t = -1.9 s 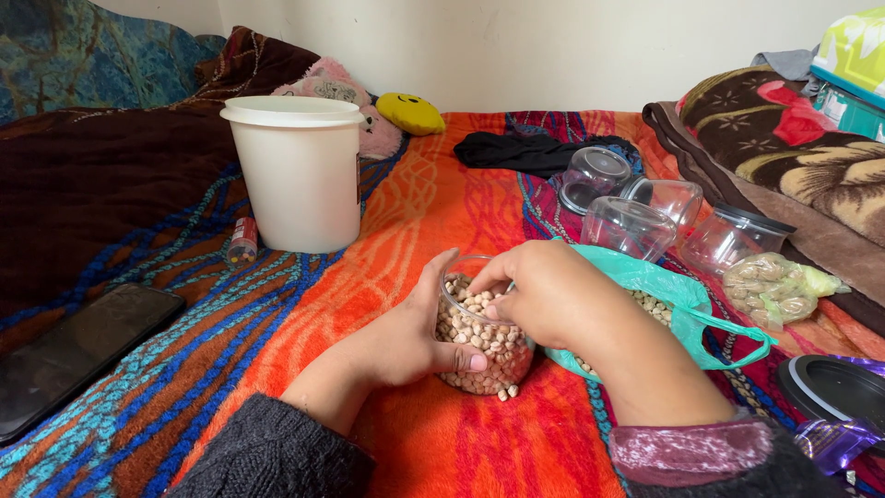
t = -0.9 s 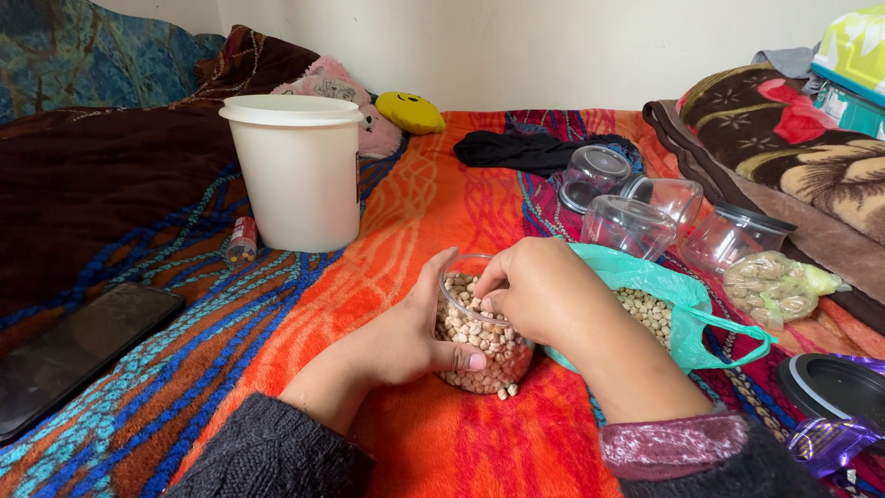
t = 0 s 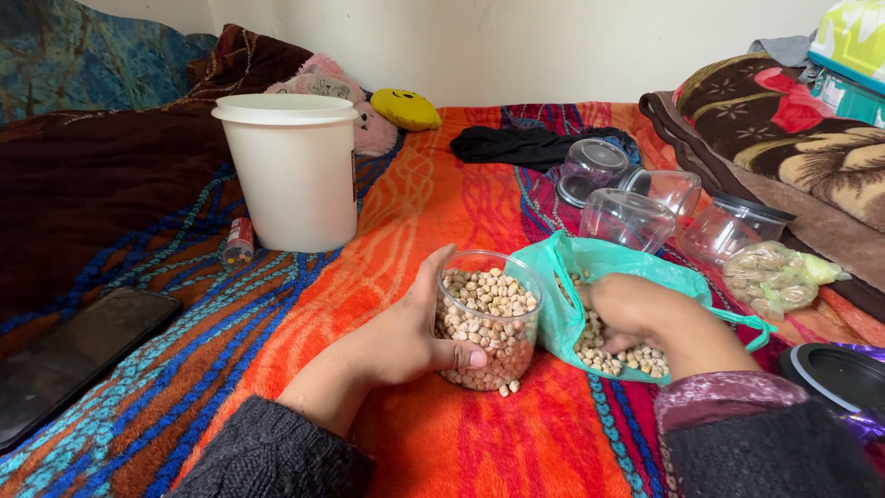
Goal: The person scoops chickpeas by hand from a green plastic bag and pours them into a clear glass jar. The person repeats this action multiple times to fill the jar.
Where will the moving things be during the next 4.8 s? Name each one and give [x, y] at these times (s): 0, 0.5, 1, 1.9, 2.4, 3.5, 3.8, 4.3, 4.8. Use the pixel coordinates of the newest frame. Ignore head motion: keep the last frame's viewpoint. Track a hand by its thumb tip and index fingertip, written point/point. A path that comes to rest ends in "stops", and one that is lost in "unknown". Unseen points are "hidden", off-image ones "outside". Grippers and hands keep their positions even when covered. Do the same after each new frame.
handful of chickpeas: hidden [587, 272] [637, 245] [541, 238] [526, 246] hidden hidden hidden hidden
right hand: [581, 288]/[590, 313] [586, 240]/[577, 257] [642, 225]/[642, 219] [567, 194]/[537, 199] [557, 192]/[522, 203] [660, 246]/[641, 249] [637, 255]/[625, 258] [612, 260]/[579, 269] [608, 271]/[578, 276]

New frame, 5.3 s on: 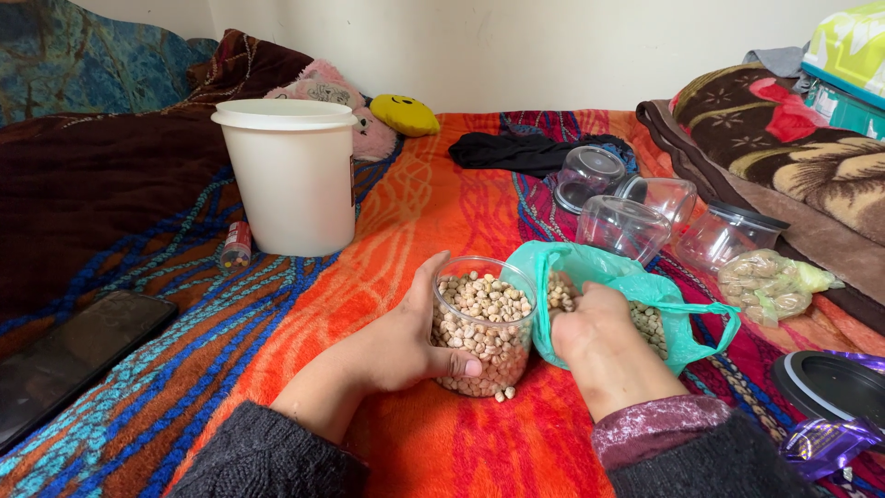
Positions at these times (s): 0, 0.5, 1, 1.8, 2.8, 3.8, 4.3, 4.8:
handful of chickpeas: [560, 292] [615, 251] [558, 238] [526, 261] hidden hidden hidden hidden
left hand: [483, 373]/[448, 257] [488, 376]/[454, 255] [502, 372]/[465, 253] [491, 372]/[457, 253] [490, 378]/[454, 255] unknown
right hand: [596, 281]/[567, 274] [646, 252]/[627, 232] [592, 233]/[564, 206] [568, 227]/[531, 221] [560, 208]/[516, 210] [498, 283]/[487, 278] [484, 282]/[467, 280] [692, 215]/[694, 223]

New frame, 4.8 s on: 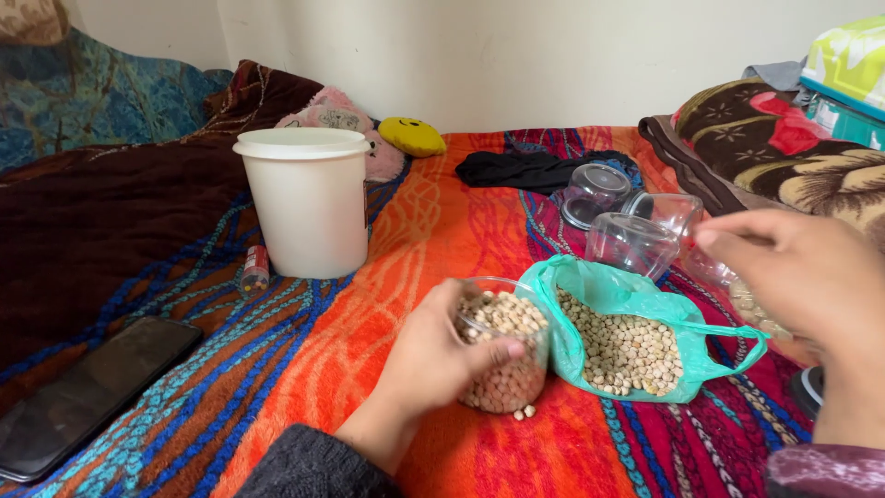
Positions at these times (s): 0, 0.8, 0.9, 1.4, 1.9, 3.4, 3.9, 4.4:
clear jar of chickpeas: [502, 346] [502, 345] [502, 346] [500, 346] [498, 350] [511, 460] stops
few loose chickpeas: [524, 412] hidden hidden hidden [541, 399] hidden hidden hidden
left hand: [520, 348]/[484, 289] [517, 344]/[476, 281] [517, 343]/[476, 281] [513, 346]/[477, 286] [516, 351]/[475, 286] outside outside outside
right hand: [699, 232]/[701, 239] [519, 420]/[512, 406] [518, 417]/[519, 417] [523, 412]/[544, 410] [539, 402]/[541, 392] [700, 312]/[680, 306] [698, 368]/[667, 366] [666, 381]/[646, 374]

